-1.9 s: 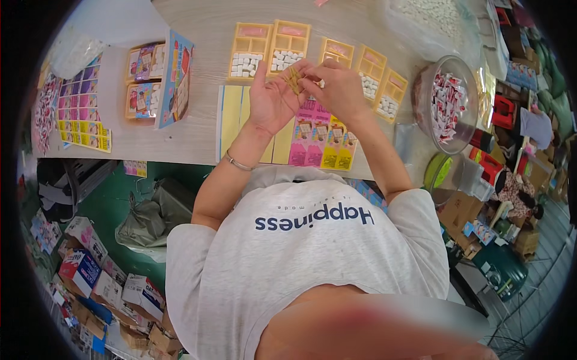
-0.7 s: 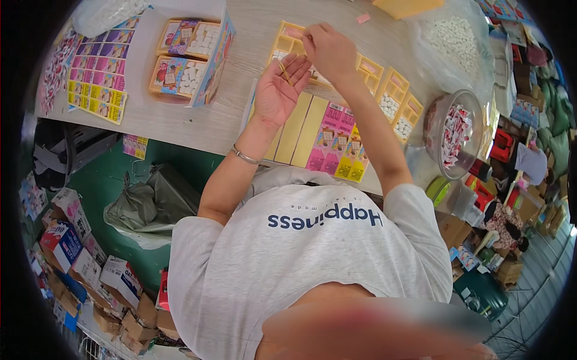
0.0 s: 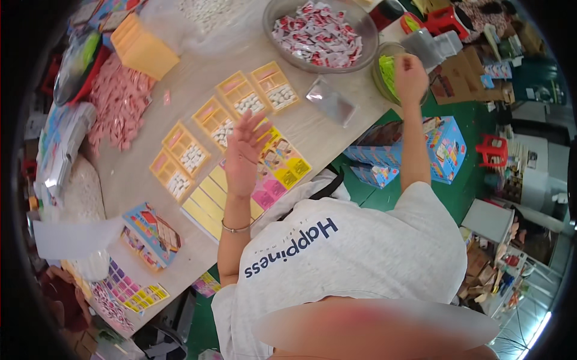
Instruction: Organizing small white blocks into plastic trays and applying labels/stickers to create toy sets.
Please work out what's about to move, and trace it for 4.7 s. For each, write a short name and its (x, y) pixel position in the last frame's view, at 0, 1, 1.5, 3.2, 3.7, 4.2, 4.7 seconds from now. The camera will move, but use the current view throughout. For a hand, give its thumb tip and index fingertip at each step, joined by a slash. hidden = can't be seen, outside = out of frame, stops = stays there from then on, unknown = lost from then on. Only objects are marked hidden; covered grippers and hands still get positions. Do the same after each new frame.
red and white sachet: hidden (270, 86) (228, 83) (234, 84) stops
red and white sachet: hidden hidden (314, 23) (269, 69) (268, 70) stops
red and white sachet: hidden hidden hidden (305, 46) (269, 65) (205, 112) (212, 108)
red and white sachet: hidden hidden hidden hidden hidden (310, 5) (226, 99)
left hand: (225, 135)/(249, 110) (268, 86)/(268, 84) (226, 84)/(223, 86) (270, 75)/(265, 64) (259, 61)/(256, 61) (198, 112)/(199, 118) (218, 115)/(206, 108)
right hand: (392, 60)/(395, 59) (314, 52)/(309, 49) (319, 27)/(309, 22) (308, 46)/(309, 41) (292, 36)/(289, 33) (308, 7)/(308, 4) (231, 98)/(225, 94)

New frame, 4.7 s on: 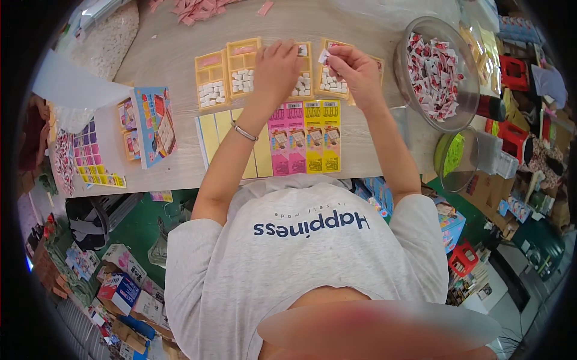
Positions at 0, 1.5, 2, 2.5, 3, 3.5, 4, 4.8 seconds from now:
red and white sachet: (325, 57) (249, 47) (243, 47) stops
red and white sachet: hidden hidden (417, 40) (275, 109) (205, 63) (207, 62) stops
clear plastic lid: hidden hidden hidden hidden hidden hidden (394, 118) (367, 117)
left hand: (299, 61)/(294, 46) (266, 72)/(245, 44) (268, 95)/(256, 69) (268, 104)/(271, 96) (198, 61)/(196, 57) (233, 81)/(217, 57) (282, 98)/(272, 66) (368, 102)/(365, 90)
right hand: (330, 60)/(326, 51) (410, 41)/(416, 40) (415, 40)/(417, 37) (282, 108)/(279, 99) (217, 56)/(226, 57) (313, 81)/(320, 72) (387, 134)/(390, 133) (381, 113)/(378, 110)

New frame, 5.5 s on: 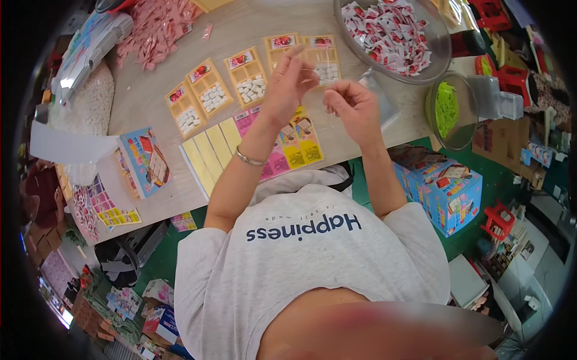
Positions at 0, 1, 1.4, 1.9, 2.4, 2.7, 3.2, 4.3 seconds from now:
clear plastic lid: (323, 81) (293, 95) (365, 73) (323, 60) (323, 60) (326, 57) stops
clear plastic lid: (307, 61) (282, 80) (268, 52) (280, 56) stops
left hand: (292, 55)/(300, 48) (294, 94)/(283, 68) (288, 48)/(246, 38) (297, 49)/(258, 41) (291, 57)/(290, 36) (276, 46)/(268, 31) (264, 39)/(254, 33) (326, 107)/(322, 90)
right hand: (327, 93)/(325, 94) (298, 107)/(294, 105) (356, 77)/(348, 82) (328, 53)/(337, 56) (314, 56)/(326, 39) (305, 58)/(320, 38) (284, 82)/(296, 66) (382, 110)/(382, 109)

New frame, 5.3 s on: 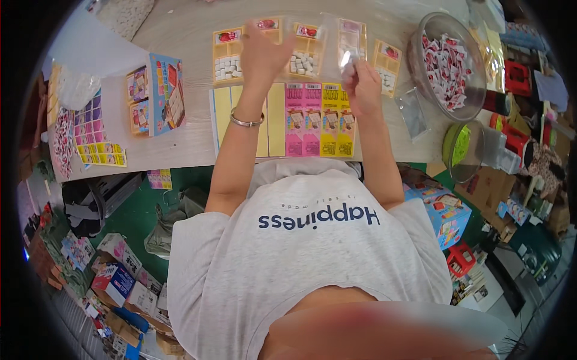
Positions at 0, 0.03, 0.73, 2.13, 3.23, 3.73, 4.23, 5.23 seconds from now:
clear plastic lid: (341, 43) (337, 43) (311, 43) (318, 42) stops
clear plastic lid: hidden hidden hidden (411, 107) (262, 62) (231, 48) (232, 55) (232, 55)
left hand: (296, 36)/(251, 22) (291, 34)/(243, 22) (284, 36)/(274, 6) (238, 54)/(228, 35) (274, 74)/(255, 49) (243, 48)/(225, 28) (287, 112)/(279, 87) (285, 95)/(279, 93)
right hand: (352, 58)/(348, 68) (353, 60)/(349, 70) (292, 63)/(308, 37) (407, 122)/(405, 123) (269, 75)/(270, 73) (308, 64)/(319, 44) (407, 117)/(410, 101) (296, 98)/(291, 90)

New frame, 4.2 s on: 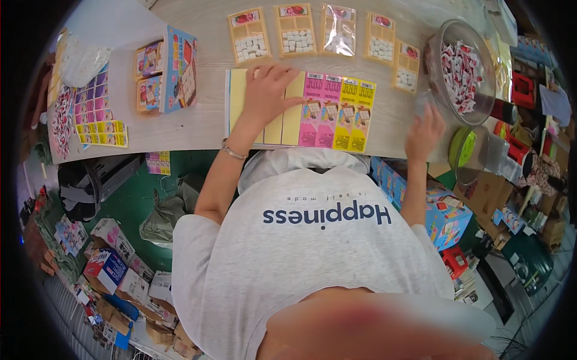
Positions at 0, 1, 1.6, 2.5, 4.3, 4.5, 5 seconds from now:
pink label sticker: (310, 110) (310, 110) (310, 110) (310, 110) (324, 95) (325, 95) (328, 125)
sheet of pink and yellow labels: (300, 109) (300, 109) (300, 109) (300, 109) (320, 122) stops
left hand: (303, 101)/(296, 75) (301, 84)/(296, 81) (297, 80)/(294, 80) (304, 78)/(302, 77) (312, 103)/(315, 102) stops
right hand: (418, 115)/(423, 101) (312, 87)/(308, 79) (315, 91)/(308, 84) (317, 88)/(309, 80) (314, 109)/(315, 100) (319, 109)/(318, 103) (322, 105)/(321, 104)

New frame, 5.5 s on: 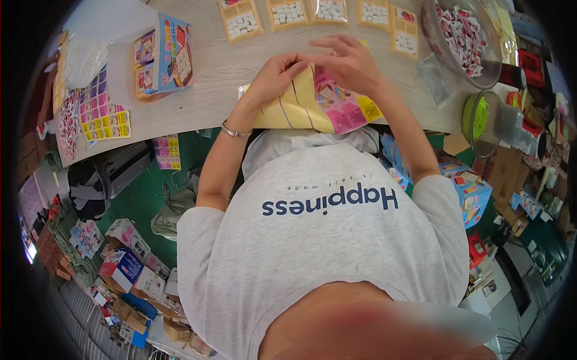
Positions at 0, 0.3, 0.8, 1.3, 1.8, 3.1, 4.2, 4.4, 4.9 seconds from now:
yellow tray of white blocks: (241, 18) (241, 18) (241, 18) (241, 18) (241, 18) (248, 11) (292, 130) (301, 126) (222, 38)
pink label sticker: (328, 97) (327, 101) (265, 54) (242, 12) (245, 13) (247, 11) (312, 118) (314, 116) (221, 37)
sheet of pink and yellow labels: (314, 97) (302, 88) (280, 78) stops
red and white sachet: outside outside outside outside outside outside hidden hidden (208, 16)
clear plastic lid: (241, 18) (241, 18) (241, 18) (241, 18) (241, 18) (248, 11) hidden hidden (222, 38)
left hand: (307, 64)/(310, 66) (301, 59)/(290, 50) (266, 85)/(279, 54) (232, 13)/(227, 23) (235, 12)/(223, 24) (232, 19)/(224, 12) (282, 123)/(287, 113) (286, 125)/(290, 116) (203, 58)/(184, 51)
right hand: (333, 58)/(316, 49) (362, 110)/(362, 107) (313, 46)/(323, 36) (263, 0)/(269, 1) (259, 3)/(274, 2) (258, 4)/outside (300, 118)/(292, 106) (289, 115)/(293, 93) (236, 36)/(241, 31)

